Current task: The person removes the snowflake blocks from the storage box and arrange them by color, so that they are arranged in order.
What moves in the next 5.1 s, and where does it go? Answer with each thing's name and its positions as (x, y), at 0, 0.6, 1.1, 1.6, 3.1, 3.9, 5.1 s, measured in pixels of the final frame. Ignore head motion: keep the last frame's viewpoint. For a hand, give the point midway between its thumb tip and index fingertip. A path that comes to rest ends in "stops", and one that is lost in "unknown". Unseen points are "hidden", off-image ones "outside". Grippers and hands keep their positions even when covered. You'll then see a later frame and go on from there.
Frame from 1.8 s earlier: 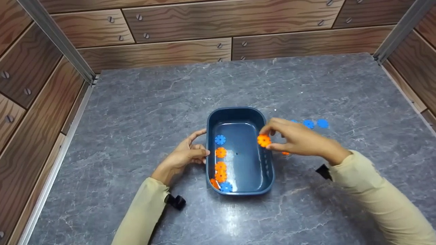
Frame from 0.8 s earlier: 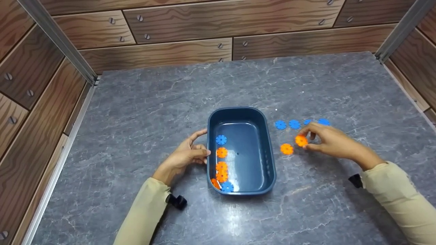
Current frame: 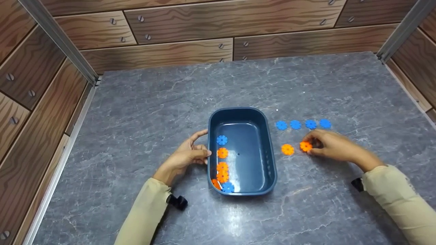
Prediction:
right hand: (309, 150) (307, 151) (307, 150) (302, 144) (257, 154) (234, 169) (229, 178)

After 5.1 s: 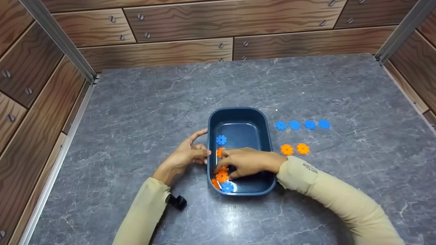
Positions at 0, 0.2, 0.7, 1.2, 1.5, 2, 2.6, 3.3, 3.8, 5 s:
orange snowflake block: (222, 176) (223, 176) (224, 175) (230, 164) (240, 153) (270, 139) (304, 134) (323, 138) (322, 144) (319, 149)
right hand: (229, 178) (229, 178) (230, 176) (236, 165) (245, 157) (275, 143) (307, 139) (325, 142) (325, 148) (321, 151)

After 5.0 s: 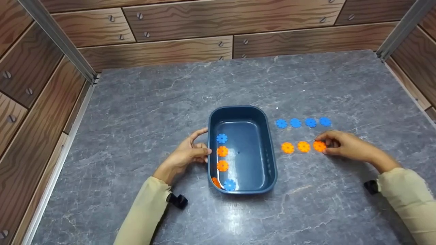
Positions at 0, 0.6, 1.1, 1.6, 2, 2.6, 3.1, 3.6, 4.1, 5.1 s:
right hand: (322, 149) (324, 146) (321, 141) (306, 141) (291, 143) (260, 147) (239, 154) (231, 161) (229, 168) (230, 169)

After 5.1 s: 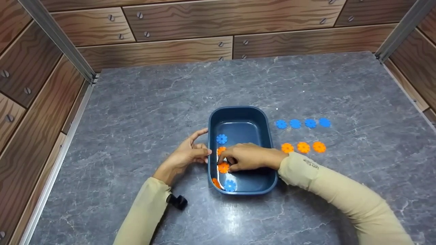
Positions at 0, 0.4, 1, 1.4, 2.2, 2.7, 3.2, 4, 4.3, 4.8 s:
orange snowflake block: (223, 167) (225, 168) (231, 156) (244, 145) (292, 130) (319, 127) (340, 131) (341, 143) (339, 145) (336, 146)
right hand: (230, 169) (231, 169) (237, 157) (249, 149) (295, 134) (322, 132) (341, 136) (344, 146) (341, 149) (337, 148)

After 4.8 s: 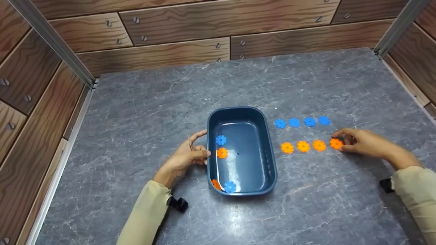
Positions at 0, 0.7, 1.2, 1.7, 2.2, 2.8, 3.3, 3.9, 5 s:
right hand: (337, 146) (338, 142) (335, 133) (324, 131) (294, 134) (261, 137) (241, 141) (228, 150) (228, 156)

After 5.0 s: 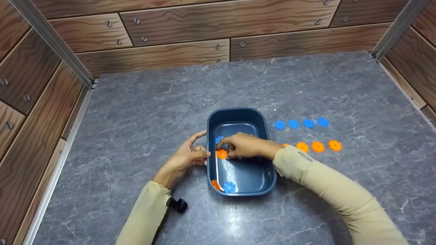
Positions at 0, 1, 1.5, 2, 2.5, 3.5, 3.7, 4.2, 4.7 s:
orange snowflake block: (221, 154) (223, 155) (224, 150) (238, 139) (260, 131) (320, 118) (329, 120) (350, 126) (353, 138)
right hand: (228, 157) (229, 157) (231, 152) (245, 142) (265, 135) (324, 123) (332, 125) (352, 130) (356, 141)

